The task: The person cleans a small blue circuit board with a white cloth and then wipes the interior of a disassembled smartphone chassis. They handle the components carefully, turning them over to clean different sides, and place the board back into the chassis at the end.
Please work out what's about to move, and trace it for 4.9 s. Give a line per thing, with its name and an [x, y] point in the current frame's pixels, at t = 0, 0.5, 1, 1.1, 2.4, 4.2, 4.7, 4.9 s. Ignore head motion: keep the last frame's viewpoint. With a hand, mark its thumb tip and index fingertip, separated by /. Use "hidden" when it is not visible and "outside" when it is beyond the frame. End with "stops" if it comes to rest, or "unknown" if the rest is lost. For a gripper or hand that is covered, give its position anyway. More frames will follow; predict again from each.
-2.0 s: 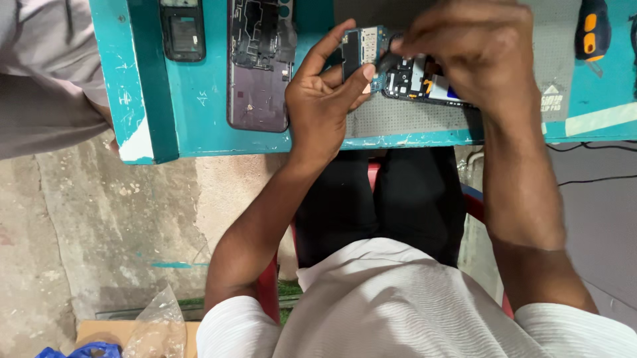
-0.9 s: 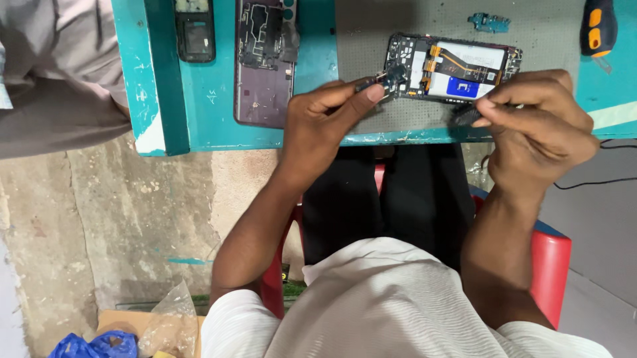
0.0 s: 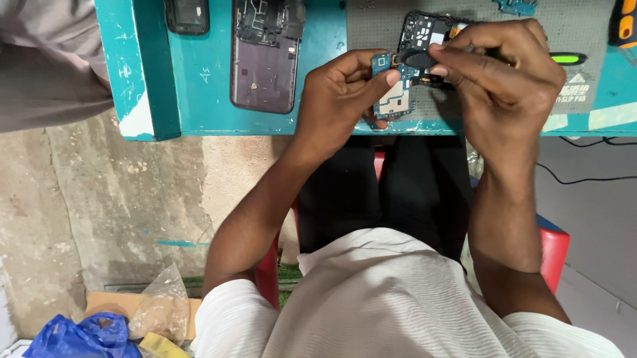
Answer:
green toothbrush with black head: [493, 59] [565, 17] [402, 53] [415, 50] [409, 52] hidden hidden [633, 9]
white cleaning cloth: hidden hidden hidden hidden hidden hidden outside [397, 62]
left hand: [394, 76]/[397, 58] [387, 71]/[395, 64] [391, 70]/[397, 73] [389, 73]/[396, 72] [388, 74]/[396, 67] [392, 66]/[398, 59] stops
right hand: [433, 67]/[434, 51] [450, 29]/[427, 43] [441, 30]/[424, 43] [445, 29]/[429, 44] [461, 30]/[427, 41] unknown

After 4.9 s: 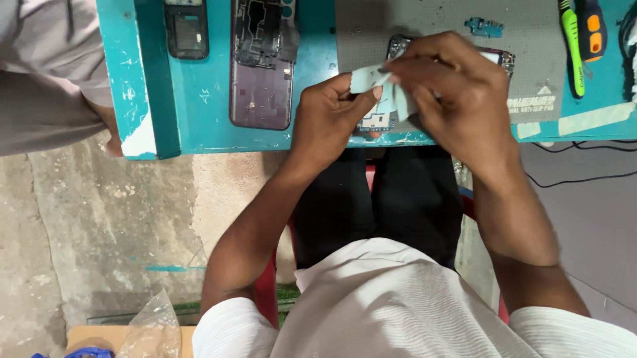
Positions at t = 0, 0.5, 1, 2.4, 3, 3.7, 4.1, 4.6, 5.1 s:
blue phone circuit board: [377, 109] [377, 122] [378, 123] [380, 112] [379, 113] [377, 93] [370, 94] [370, 96] [376, 131]
white cleaning cloth: [384, 87] [384, 97] [389, 99] [399, 94] [400, 100] [423, 82] [399, 104] [397, 110] [442, 139]
left hand: [379, 91]/[384, 83] [385, 102]/[380, 104] [384, 101]/[385, 93] [385, 99]/[387, 82] [383, 95]/[388, 88] [374, 89]/[378, 76] [382, 103]/[379, 82] [381, 103]/[380, 85] [393, 162]/[399, 163]
right hand: [404, 75]/[397, 65] [394, 90]/[396, 81] [393, 90]/[391, 79] [396, 73]/[400, 68] [393, 77]/[399, 69] [437, 71]/[436, 62] [401, 93]/[412, 82] [400, 98]/[410, 83] [440, 118]/[448, 112]

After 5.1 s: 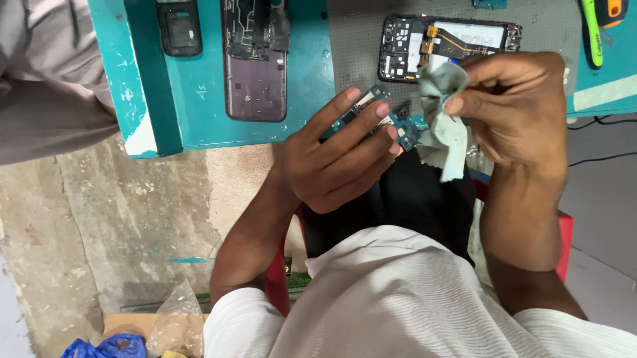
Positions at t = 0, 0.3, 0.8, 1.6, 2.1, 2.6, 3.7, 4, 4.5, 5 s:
blue phone circuit board: [370, 112] [367, 113] [364, 108] [367, 104] [381, 110] [394, 137] [406, 133] [407, 126] [407, 115] [409, 113]
white cleaning cloth: [444, 117] [414, 136] [411, 129] [407, 127] [510, 56] hidden hidden hidden hidden hidden
left hand: [390, 145]/[395, 144] [388, 145]/[394, 142] [382, 142]/[387, 139] [390, 141]/[392, 137] [394, 138]/[395, 139] [401, 166]/[401, 163] [397, 146]/[403, 121] [418, 284]/[447, 262] [395, 115]/[405, 98] [398, 110]/[402, 92]
right hand: [440, 94]/[449, 87] [413, 115]/[416, 98] [407, 105]/[411, 94] [409, 103]/[408, 97] [539, 11]/[535, 19] [554, 8]/outside [545, 35]/[533, 37] [550, 45]/[540, 37] [554, 27]/[542, 26] [422, 102]/[430, 72]

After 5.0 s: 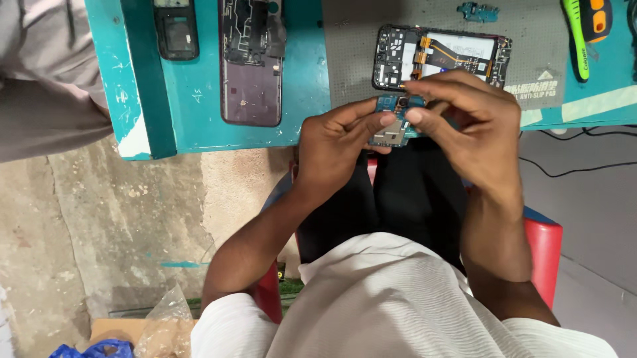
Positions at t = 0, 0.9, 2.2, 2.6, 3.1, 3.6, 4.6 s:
blue phone circuit board: [397, 119] [400, 100] hidden [364, 90] [364, 94] [363, 95] [369, 90]
tiny black camera module: hidden hidden hidden hidden [411, 97] [405, 112] [413, 98]
left hand: [387, 117]/[391, 99] [384, 114]/[383, 89] [360, 97]/[369, 86] [356, 97]/[365, 76] [356, 99]/[362, 78] [354, 98]/[360, 79] [355, 106]/[351, 87]
right hand: [410, 110]/[417, 80] [410, 95]/[424, 75] [261, 71]/[273, 63] [253, 43]/[262, 45] [422, 82]/[423, 82] [415, 111]/[417, 100] [419, 100]/[421, 92]

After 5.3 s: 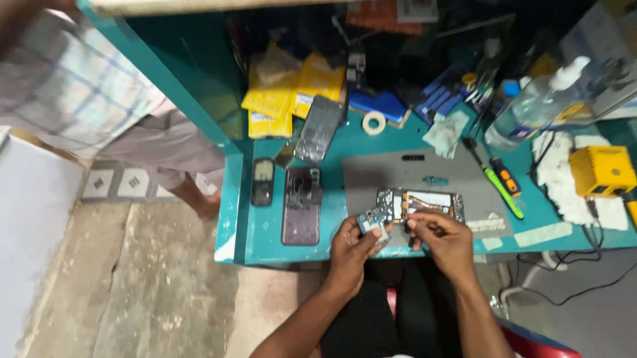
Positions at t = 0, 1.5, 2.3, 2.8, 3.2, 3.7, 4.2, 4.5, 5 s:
blue phone circuit board: [374, 225] [382, 233] [382, 229] [382, 235] [380, 237] [378, 239] stops
tiny black camera module: hidden hidden [405, 224] [397, 225] [395, 229] [394, 234] [392, 236] stops
left hand: [377, 230]/[373, 219] [380, 230]/[380, 216] [382, 231]/[379, 218] [389, 238]/[383, 223] stops
right hand: [411, 224]/[409, 216] [415, 228]/[415, 223] [409, 224]/[409, 216] [402, 226]/[401, 221] [399, 231]/[399, 224] [399, 234]/[399, 229] [397, 236]/[396, 229] [401, 233]/[394, 229] [402, 236]/[394, 233]

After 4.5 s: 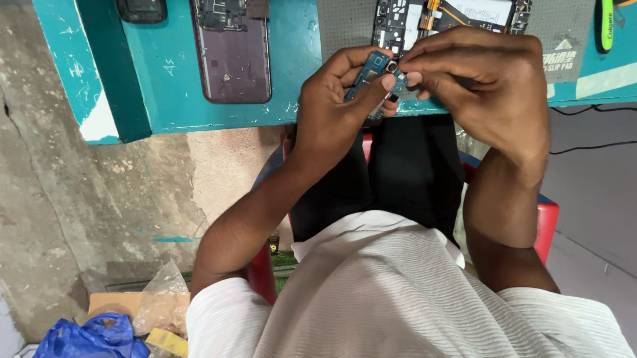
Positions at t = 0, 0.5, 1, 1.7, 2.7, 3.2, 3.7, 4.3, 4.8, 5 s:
blue phone circuit board: [375, 80] [371, 79] [372, 79] [373, 81] [385, 69] [385, 67] [385, 65] [394, 77] [392, 83] [392, 84]
left hand: [393, 80]/[388, 56] [394, 80]/[385, 49] [394, 82]/[387, 50] [396, 88]/[390, 50] [403, 86]/[395, 54] [412, 94]/[405, 93] [399, 82]/[400, 50] [387, 74]/[399, 40] [381, 70]/[397, 37] [382, 70]/[397, 39]
right hand: [420, 64]/[412, 55] [421, 69]/[409, 65] [413, 75]/[410, 64] [412, 81]/[410, 69] [351, 51]/[339, 28] [219, 70]/[199, 63] [265, 24]/[269, 5] [403, 51]/[405, 37] [397, 59]/[397, 45] [397, 58]/[396, 45]

